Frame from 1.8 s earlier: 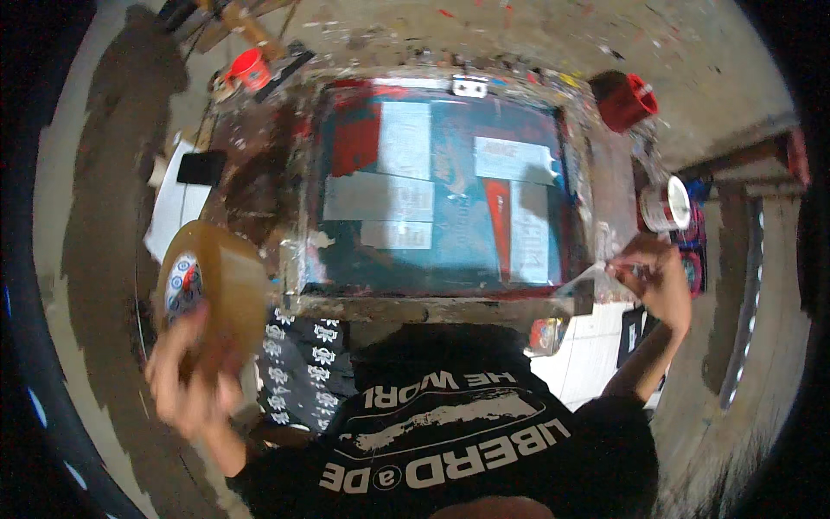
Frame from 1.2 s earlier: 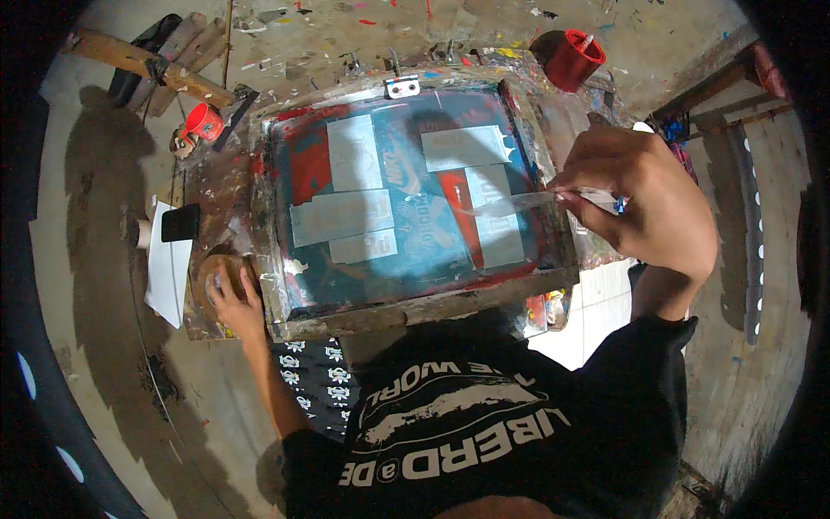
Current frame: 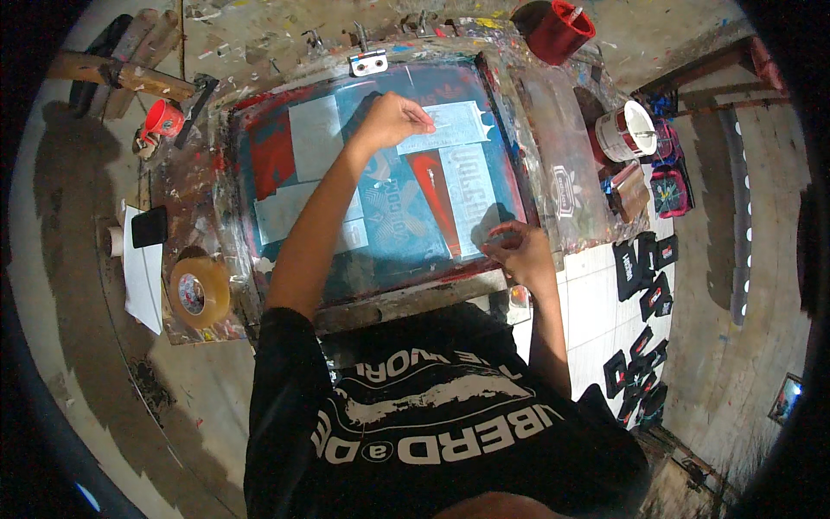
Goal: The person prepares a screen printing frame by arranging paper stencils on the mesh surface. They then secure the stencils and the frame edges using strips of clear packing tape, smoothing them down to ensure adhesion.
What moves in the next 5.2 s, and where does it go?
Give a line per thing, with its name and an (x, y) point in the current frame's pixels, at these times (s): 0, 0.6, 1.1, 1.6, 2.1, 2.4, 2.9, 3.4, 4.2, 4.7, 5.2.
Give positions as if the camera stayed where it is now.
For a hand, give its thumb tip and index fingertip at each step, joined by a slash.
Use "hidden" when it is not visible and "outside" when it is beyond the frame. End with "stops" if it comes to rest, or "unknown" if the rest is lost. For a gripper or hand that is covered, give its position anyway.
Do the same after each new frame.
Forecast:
roll of clear packing tape: (198, 292) (198, 292) (198, 292) (198, 292) (197, 287) (201, 285) (290, 363) (249, 455) (191, 312) (200, 315) (200, 315)
strip of clear tape: hidden hidden hidden hidden hidden hidden (417, 329) (541, 456) (518, 233) (410, 265) (415, 287)
left hand: (432, 130)/(427, 122) (434, 135)/(426, 109) (448, 129)/(445, 111) (438, 137)/(410, 101) (224, 303)/(197, 292) (224, 312)/(204, 308) (308, 367)/(281, 349) outside (205, 307)/(198, 296) (377, 279)/(339, 225) (345, 298)/(342, 290)
right hand: (486, 248)/(494, 238) (483, 249)/(502, 227) (505, 239)/(514, 229) (469, 251)/(480, 253) (224, 257)/(192, 228) (220, 268)/(213, 259) (518, 276)/(516, 274) (662, 349)/(681, 343) (566, 239)/(557, 223) (470, 267)/(452, 256) (481, 262)/(475, 253)

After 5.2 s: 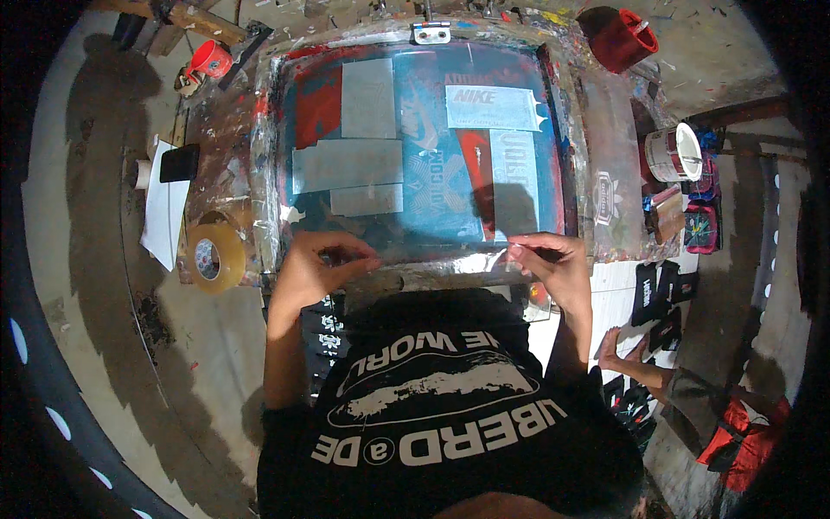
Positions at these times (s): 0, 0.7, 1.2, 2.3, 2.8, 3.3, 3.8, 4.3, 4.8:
roll of clear packing tape: (215, 256) (215, 256) (215, 256) (215, 256) (208, 252) (216, 263) (321, 298) (235, 393) (229, 415)
strip of clear tape: hidden hidden hidden hidden hidden hidden (435, 289) (548, 440) (551, 442)
left hand: (370, 261)/(367, 253) (367, 256)/(365, 251) (369, 253)/(364, 250) (431, 298)/(420, 264) (251, 273)/(225, 262) (245, 280)/(224, 277) (343, 326)/(316, 287) (388, 475)/(350, 459) (289, 470)/(262, 476)
right hand: (514, 249)/(509, 239) (515, 246)/(516, 245) (512, 245)/(516, 244) (464, 293)/(467, 256) (286, 233)/(264, 198) (243, 255)/(238, 239) (511, 278)/(515, 274) (681, 357)/(685, 354) (643, 298)/(649, 288)

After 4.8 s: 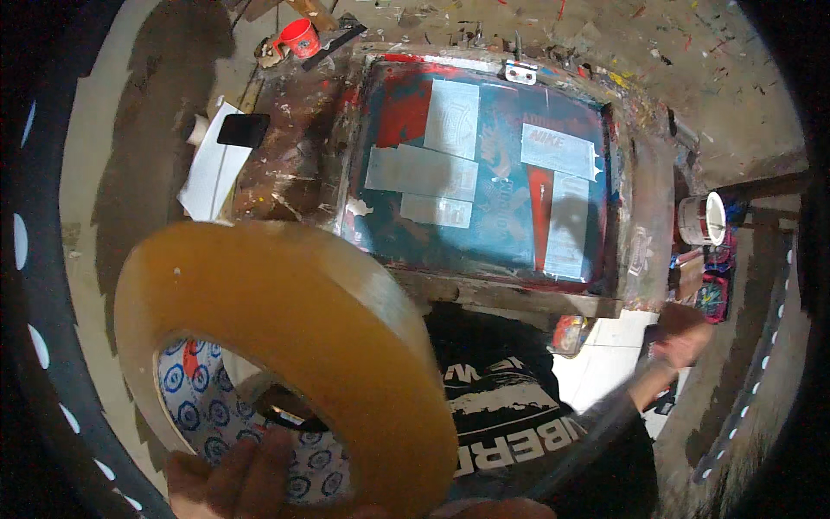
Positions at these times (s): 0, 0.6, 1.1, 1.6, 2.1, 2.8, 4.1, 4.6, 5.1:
roll of clear packing tape: (285, 383) (265, 200) (271, 210) stops
strip of clear tape: (590, 448) (606, 251) (552, 160) (517, 168) (508, 171) (507, 174) (506, 175) (506, 172) (507, 168)
left hand: (346, 454)/(328, 456) (279, 209)/(278, 200) (416, 180)/(381, 125) (457, 155)/(452, 150) (444, 164)/(440, 152) (442, 162)/(439, 134) (443, 163)/(439, 135) (440, 158)/(434, 124) (448, 150)/(446, 125)
right hand: (662, 344)/(668, 336) (650, 253)/(640, 239) (611, 160)/(602, 145) (577, 186)/(577, 177) (573, 197)/(570, 187) (573, 197)/(574, 194) (573, 196)/(572, 188) (575, 187)/(578, 181) (577, 188)/(577, 181)

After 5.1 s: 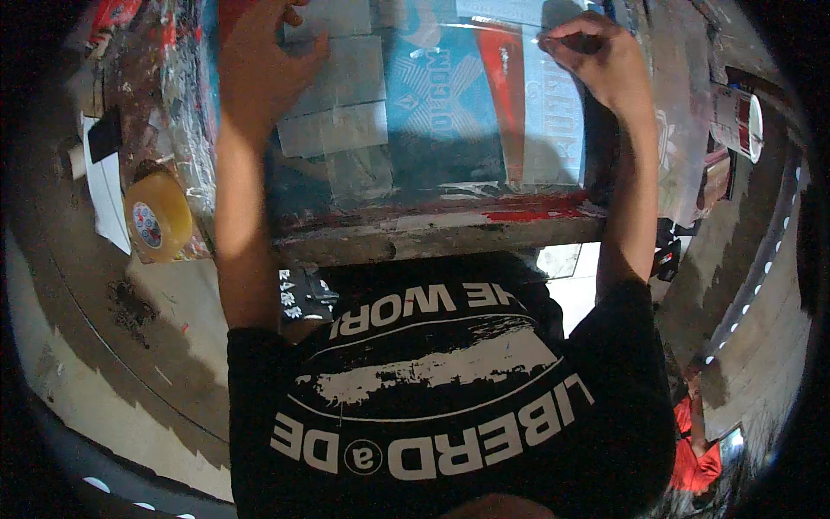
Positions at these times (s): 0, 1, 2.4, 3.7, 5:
roll of clear packing tape: (158, 218) (158, 218) (158, 206) outside (161, 217)
strip of clear tape: hidden hidden hidden (589, 486) (472, 3)
left hand: (325, 34)/outside (371, 71)/(344, 17) (194, 217)/(169, 220) outside (353, 79)/(338, 61)
right hand: (559, 44)/(557, 33) (482, 78)/(501, 23) (185, 189)/(164, 170) (720, 291)/(728, 287) outside

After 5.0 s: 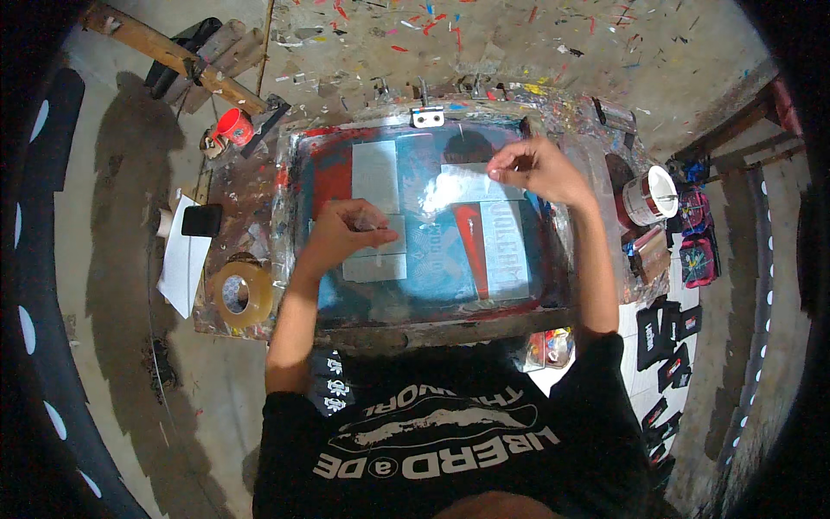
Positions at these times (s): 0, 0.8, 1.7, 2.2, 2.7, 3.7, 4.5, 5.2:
roll of clear packing tape: (243, 293) (243, 293) (243, 293) (243, 293) (243, 293) (283, 329) (212, 402) (209, 294)
strip of clear tape: (444, 197) (427, 198) (428, 201) (424, 195) (382, 210) hidden hidden hidden
strip of clear tape: hidden hidden hidden hidden hidden (366, 309) (551, 458) (529, 259)
left hand: (390, 237)/(383, 227) (371, 215)/(363, 194) (374, 213)/(356, 190) (366, 196)/(361, 178) (338, 215)/(312, 190) (294, 340)/(278, 319) (299, 503)/(263, 498) (223, 289)/(218, 280)
right hand: (494, 175)/(492, 172) (490, 208)/(489, 197) (491, 206)/(492, 199) (497, 189)/(502, 179) (424, 189)/(431, 176) (415, 298)/(421, 294) (683, 382)/(692, 369) (575, 256)/(559, 247)

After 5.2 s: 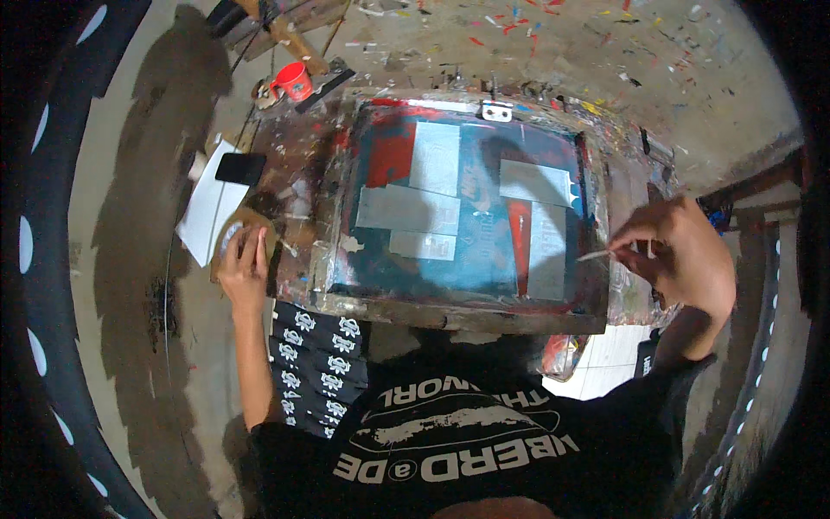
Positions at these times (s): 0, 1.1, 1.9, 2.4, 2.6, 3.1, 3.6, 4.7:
roll of clear packing tape: (244, 240) (265, 252) stops
strip of clear tape: (593, 256) (493, 178) (485, 173) (481, 176) (482, 175) (482, 170) (485, 171) (504, 175)
left hand: (259, 238)/(256, 227) (433, 174)/(432, 177) (426, 172)/(423, 167) (426, 175)/(416, 154) (425, 178)/(414, 152) (424, 168)/(412, 146) (429, 162)/(423, 145) (504, 184)/(502, 163)
right hand: (631, 260)/(620, 249) (547, 186)/(547, 182) (541, 193)/(541, 182) (538, 194)/(539, 184) (539, 193)/(541, 186) (538, 187)/(542, 182) (542, 190)/(542, 184) (545, 197)/(547, 191)

